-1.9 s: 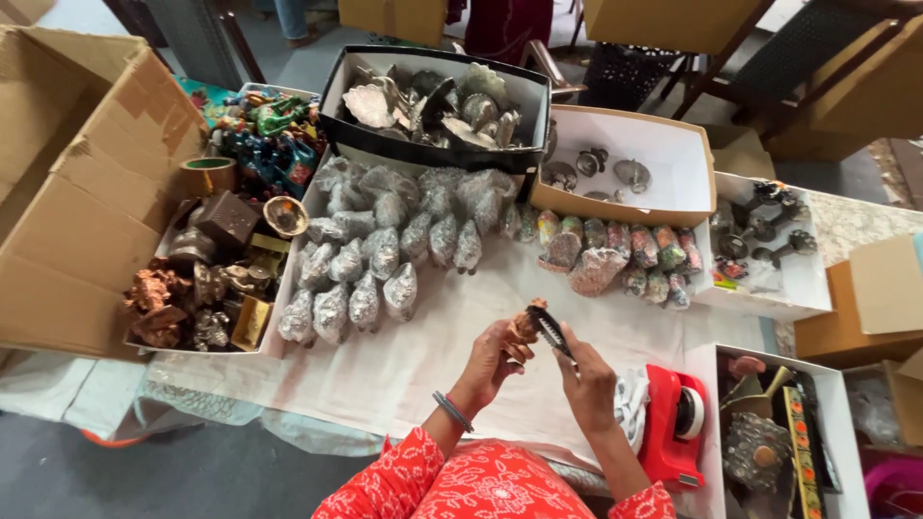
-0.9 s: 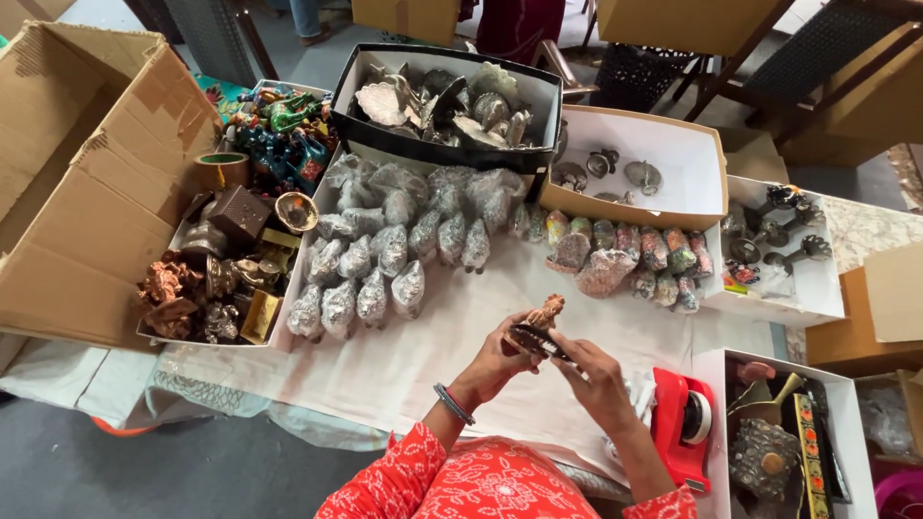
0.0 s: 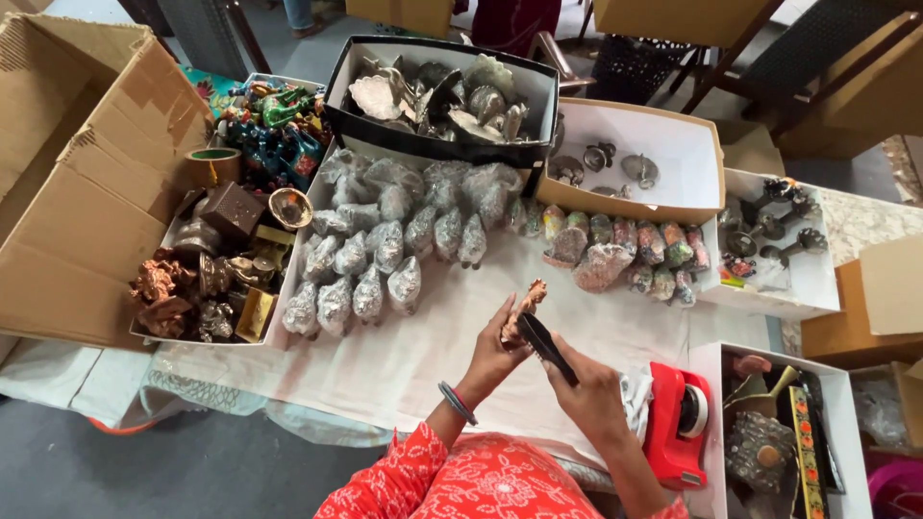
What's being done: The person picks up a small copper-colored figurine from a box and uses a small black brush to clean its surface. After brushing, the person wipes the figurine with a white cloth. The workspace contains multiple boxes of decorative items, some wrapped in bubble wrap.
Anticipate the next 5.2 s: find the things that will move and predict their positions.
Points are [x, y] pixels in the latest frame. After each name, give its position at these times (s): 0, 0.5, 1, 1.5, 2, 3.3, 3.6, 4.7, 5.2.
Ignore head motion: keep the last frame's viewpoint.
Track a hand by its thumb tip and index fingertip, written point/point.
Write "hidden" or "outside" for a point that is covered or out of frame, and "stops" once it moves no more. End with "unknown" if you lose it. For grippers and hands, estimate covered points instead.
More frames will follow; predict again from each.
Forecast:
small copper figurine: [522, 313] [518, 309] [522, 312] [516, 315] [529, 313] [528, 323] [511, 320] [508, 323] [516, 332]
small black brush: [547, 347] [580, 343] [549, 344] [579, 357] [549, 348] [559, 316] [549, 353] [541, 358] [535, 361]
left hand: [534, 346]/[514, 294] [521, 334]/[523, 302] [482, 302]/[526, 299] [493, 304]/[521, 306] [501, 308]/[525, 311] [503, 311]/[529, 316] [492, 309]/[515, 316] [496, 311]/[511, 323] [504, 318]/[519, 329]
right hand: [547, 364]/[556, 330] [582, 361]/[594, 332] [567, 365]/[561, 334] [587, 377]/[593, 349] [550, 361]/[554, 332] [555, 336]/[571, 312] [552, 368]/[559, 342] [552, 372]/[558, 348] [547, 372]/[552, 349]

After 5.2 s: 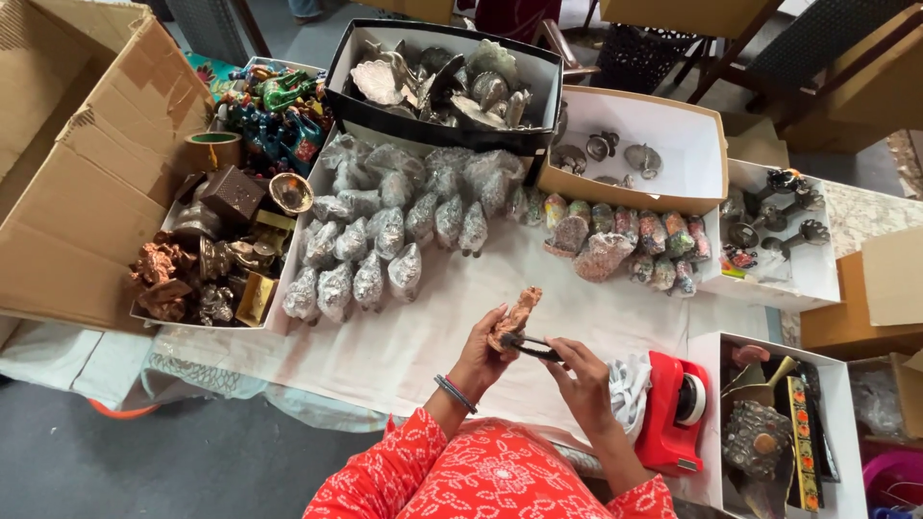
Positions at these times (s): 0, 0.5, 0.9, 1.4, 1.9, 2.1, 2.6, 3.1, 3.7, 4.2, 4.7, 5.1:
small copper figurine: [513, 319] [517, 320] [525, 320] [528, 322] [523, 328] [524, 327] [524, 318] [527, 318] [540, 320] [530, 315] [534, 326] [526, 333]
small black brush: [532, 347] [545, 325] [548, 317] [558, 307] [549, 317] [557, 325] [589, 313] [545, 335] [584, 310] [569, 312] [588, 306] [574, 315]
left hand: [502, 304]/[517, 315] [506, 304]/[517, 315] [506, 306]/[520, 314] [511, 307]/[524, 320] [510, 307]/[527, 326] [513, 308]/[530, 330] [533, 331]/[526, 320] [529, 331]/[519, 320] [541, 333]/[541, 329] [531, 323]/[534, 317] [542, 341]/[534, 328] [540, 347]/[525, 320]
right hand: [544, 358]/[549, 335] [540, 340]/[549, 325] [540, 330]/[547, 317] [550, 326]/[567, 316] [546, 335]/[563, 315] [558, 338]/[572, 321] [585, 332]/[599, 317] [545, 354]/[557, 332] [583, 328]/[596, 306] [564, 329]/[580, 308] [598, 323]/[602, 295] [589, 331]/[584, 303]

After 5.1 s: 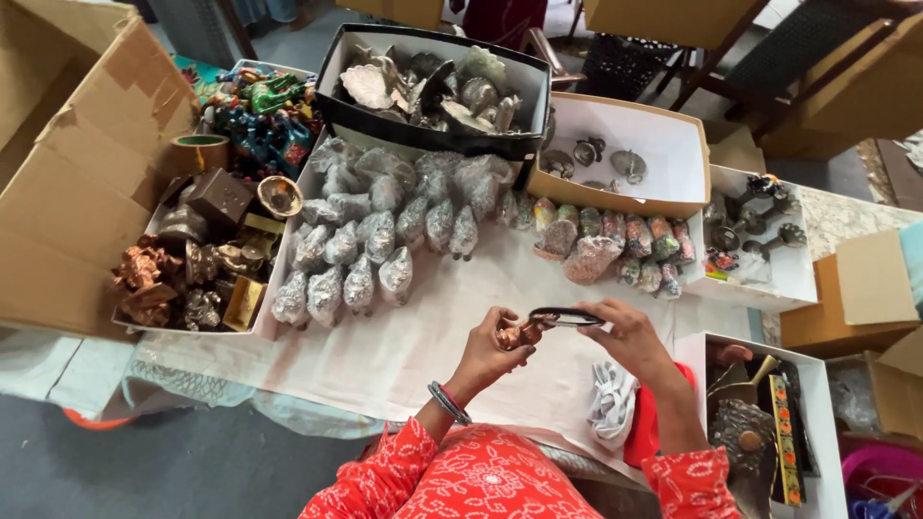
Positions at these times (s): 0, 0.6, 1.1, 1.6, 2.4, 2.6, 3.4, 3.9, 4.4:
small copper figurine: [518, 334] [515, 317] [518, 323] [517, 311] [516, 315] [519, 313] [509, 308] stops
small black brush: [565, 317] [554, 332] [542, 319] [603, 339] [549, 341] [543, 338] [540, 341] [571, 339] [546, 346]
left hand: [532, 349]/[517, 322] [528, 342]/[518, 303] [531, 348]/[525, 315] [521, 338]/[522, 302] [528, 353]/[507, 289] [528, 353]/[494, 284] [526, 346]/[504, 289] [498, 313]/[513, 291] [473, 298]/[513, 290]
right hand: [580, 333]/[575, 306] [559, 352]/[567, 326] [552, 339]/[559, 315] [599, 359]/[616, 342] [559, 359]/[565, 331] [551, 358]/[555, 328] [547, 361]/[551, 333] [580, 360]/[588, 332] [563, 364]/[562, 336]

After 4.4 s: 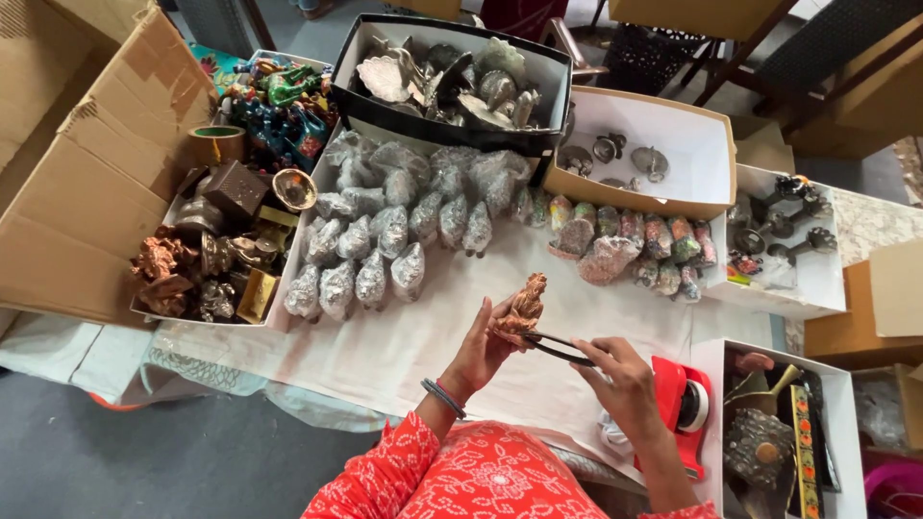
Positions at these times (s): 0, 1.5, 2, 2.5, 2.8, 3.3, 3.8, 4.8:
small copper figurine: [522, 307] [514, 303] [525, 309] [530, 312] [529, 316] [525, 316] [528, 321] [534, 326]
small black brush: [560, 349] [563, 350] [579, 323] [557, 335] [548, 335] [614, 338] [607, 342] [607, 342]
white cloth: [614, 430] [614, 430] [614, 430] [614, 430] [614, 430] [614, 430] [614, 430] [598, 300]
left hand: [485, 298]/[526, 290] [524, 327]/[509, 284] [529, 333]/[515, 286] [530, 338]/[513, 288] [529, 340]/[514, 289] [526, 343]/[514, 291] [529, 348]/[518, 298] [540, 350]/[531, 310]
right hand: [576, 367]/[575, 339] [561, 369]/[574, 351] [578, 344]/[594, 323] [579, 351]/[578, 327] [567, 353]/[567, 326] [614, 352]/[629, 341] [553, 335]/[563, 313] [580, 360]/[578, 334]

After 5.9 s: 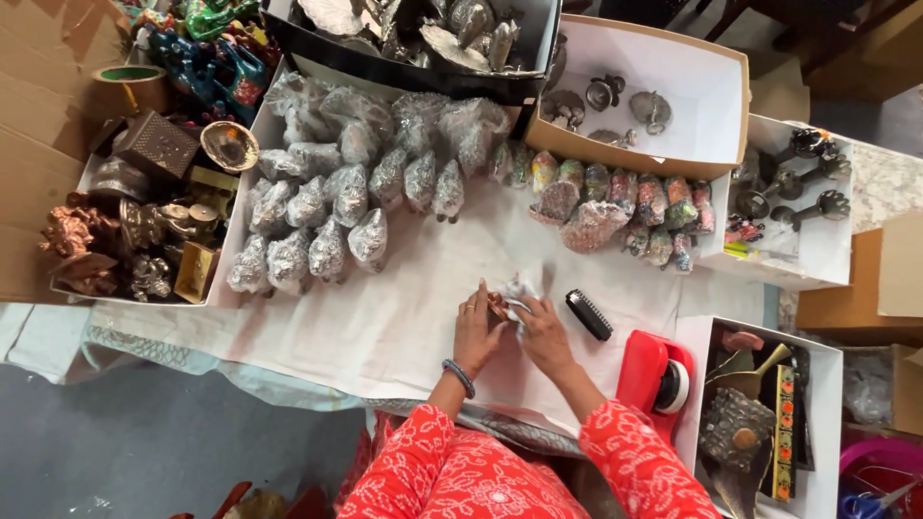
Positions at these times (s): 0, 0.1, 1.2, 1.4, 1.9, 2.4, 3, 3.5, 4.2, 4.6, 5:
small copper figurine: [499, 304] [505, 297] [496, 303] [499, 304] [505, 293] [498, 300] [505, 294] [504, 302] [505, 284] [515, 290] [507, 301]
white cloth: [522, 296] [537, 303] [509, 274] [507, 270] [541, 300] [516, 282] [547, 287] [517, 270] [533, 303] [530, 317] [528, 319]
left hand: [506, 326]/[479, 278] [506, 326]/[478, 278] [503, 326]/[485, 289] [504, 326]/[486, 290] [512, 320]/[489, 291] [508, 317]/[491, 295] [508, 322]/[491, 296] [508, 322]/[493, 296] [512, 303]/[485, 282] [507, 301]/[510, 293] [511, 320]/[514, 301]
right hand: [526, 327]/[511, 305] [543, 340]/[528, 322] [525, 298]/[505, 283] [525, 289]/[509, 272] [551, 312]/[556, 291] [518, 305]/[512, 288] [566, 301]/[564, 277] [527, 286]/[519, 270] [535, 302]/[534, 294] [529, 310]/[526, 302] [519, 308]/[522, 295]

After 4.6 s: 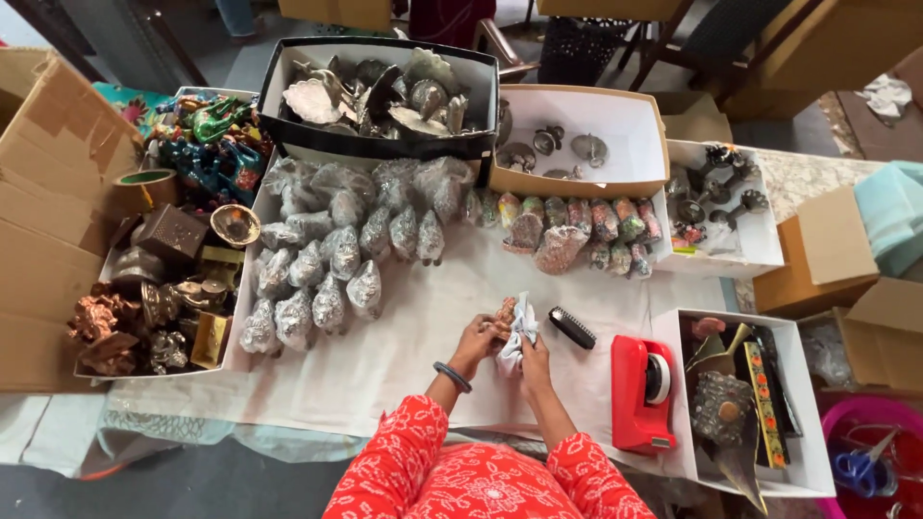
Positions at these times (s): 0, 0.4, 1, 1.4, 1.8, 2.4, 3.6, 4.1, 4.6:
small copper figurine: [503, 317] [497, 326] [499, 304] [506, 323] [510, 316] [503, 306] [491, 317] [477, 294] [497, 304]
white cloth: [518, 332] [514, 328] [497, 317] [512, 292] [523, 307] [518, 327] [504, 329] [490, 345] [516, 299]
left hand: [498, 328]/[500, 322] [503, 341]/[503, 326] [495, 337]/[493, 319] [508, 344]/[510, 317] [501, 334]/[508, 314] [493, 324]/[492, 305] [460, 300]/[490, 311] [451, 300]/[456, 287] [497, 337]/[465, 285]
right hand: [519, 333]/[516, 327] [508, 329]/[510, 318] [502, 344]/[500, 319] [517, 311]/[519, 286] [535, 287]/[522, 288] [509, 319]/[505, 319] [481, 338]/[485, 328] [482, 365]/[486, 352] [503, 308]/[502, 294]

